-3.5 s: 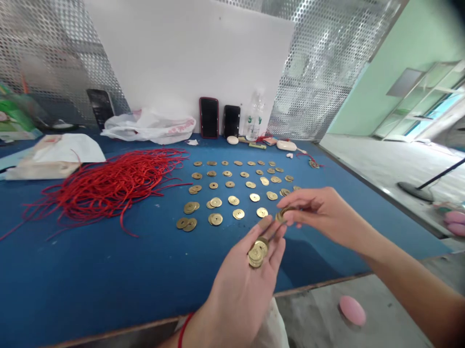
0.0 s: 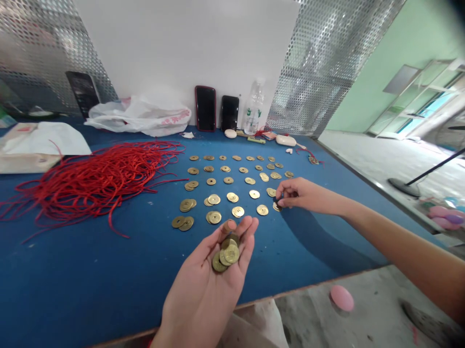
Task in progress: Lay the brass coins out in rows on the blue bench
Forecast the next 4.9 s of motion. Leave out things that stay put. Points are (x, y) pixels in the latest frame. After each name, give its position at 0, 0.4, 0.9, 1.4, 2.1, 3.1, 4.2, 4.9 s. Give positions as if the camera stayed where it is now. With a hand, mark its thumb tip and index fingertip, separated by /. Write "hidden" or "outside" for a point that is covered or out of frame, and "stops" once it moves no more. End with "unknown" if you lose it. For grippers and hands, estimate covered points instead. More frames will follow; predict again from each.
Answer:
handful of brass coins: (226, 254) (226, 253) (227, 253) (227, 254) (227, 254) (227, 254) (289, 248) (284, 245)
left hand: (223, 236)/(236, 220) (223, 238)/(236, 224) (224, 260)/(230, 229) (226, 251)/(232, 220) (225, 265)/(237, 227) (226, 264)/(233, 222) (289, 220)/(294, 201) (280, 226)/(281, 207)
right hand: (277, 204)/(279, 202) (285, 201)/(284, 201) (286, 201)/(280, 194) (276, 207)/(282, 204) (279, 202)/(277, 201) (284, 206)/(285, 199) (304, 250)/(303, 246) (304, 201)/(304, 198)

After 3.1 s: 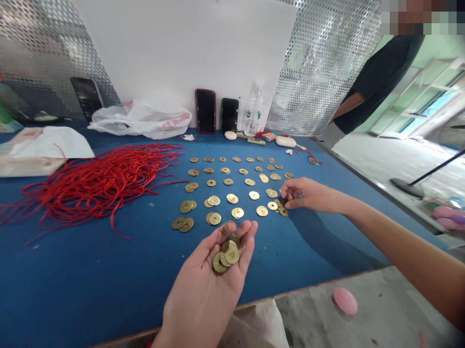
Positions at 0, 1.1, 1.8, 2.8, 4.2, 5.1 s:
handful of brass coins: (227, 255) (288, 249) (283, 246) (292, 247) (296, 253) (309, 257)
left hand: (225, 265)/(232, 223) (287, 221)/(292, 202) (278, 227)/(280, 208) (290, 225)/(295, 200) (295, 221)/(290, 205) (307, 225)/(334, 246)
right hand: (283, 207)/(284, 200) (302, 250)/(301, 247) (303, 202)/(303, 199) (300, 187)/(300, 189) (300, 196)/(300, 195) (316, 230)/(303, 230)

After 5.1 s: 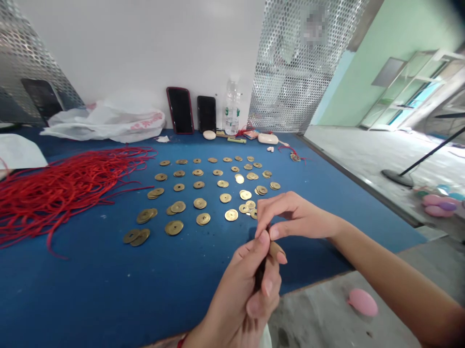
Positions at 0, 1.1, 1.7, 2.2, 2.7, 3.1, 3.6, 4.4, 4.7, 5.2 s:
handful of brass coins: (260, 273) (253, 272) (252, 273) (250, 276) (249, 277) (249, 278) (250, 278) (250, 277) (249, 276) (252, 278)
brass coin: hidden (257, 242) (277, 213) (289, 197) stops
brass coin: hidden hidden hidden hidden hidden hidden hidden (253, 275) (253, 272) (273, 224)
left hand: (266, 233)/(286, 259) (242, 230)/(261, 213) (244, 240)/(262, 212) (242, 230)/(262, 214) (241, 229)/(261, 214) (241, 229)/(261, 214) (241, 228)/(261, 214) (239, 230)/(259, 218) (241, 243)/(260, 215) (246, 231)/(258, 213)
right hand: (268, 241)/(257, 241) (264, 247)/(254, 230) (269, 232)/(261, 227) (282, 200)/(296, 203) (289, 198)/(287, 195) (283, 200)/(289, 197) (286, 194)/(286, 193) (259, 284)/(246, 276) (258, 258)/(245, 266) (269, 225)/(261, 212)

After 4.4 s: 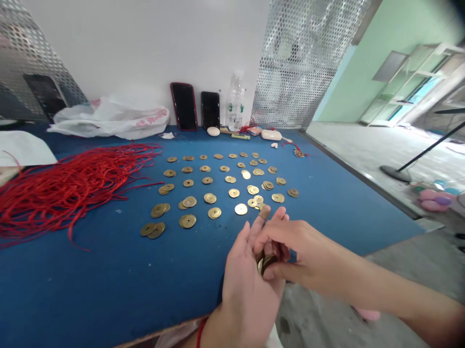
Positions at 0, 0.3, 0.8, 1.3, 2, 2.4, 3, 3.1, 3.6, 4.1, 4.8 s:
handful of brass coins: (264, 264) (264, 263) (266, 265) (266, 265) (261, 261) (241, 273) (197, 300) (186, 314) (127, 295) (142, 276) (136, 263)
brass coin: (269, 262) (270, 258) (284, 216) (291, 193) (293, 192) (292, 194) stops
left hand: (252, 222)/(269, 210) (254, 234)/(272, 207) (258, 222)/(268, 206) (259, 226)/(271, 206) (259, 225)/(268, 209) (263, 235)/(275, 233) (197, 250)/(215, 225) (183, 256)/(204, 227) outside unknown
right hand: (274, 270)/(262, 263) (273, 246)/(262, 253) (282, 216)/(274, 204) (287, 190)/(291, 192) (269, 266)/(277, 263) (291, 189)/(294, 189) (196, 328)/(192, 321) (178, 334)/(170, 332) (113, 303)/(134, 303) (127, 285)/(144, 266) (134, 267)/(127, 270)

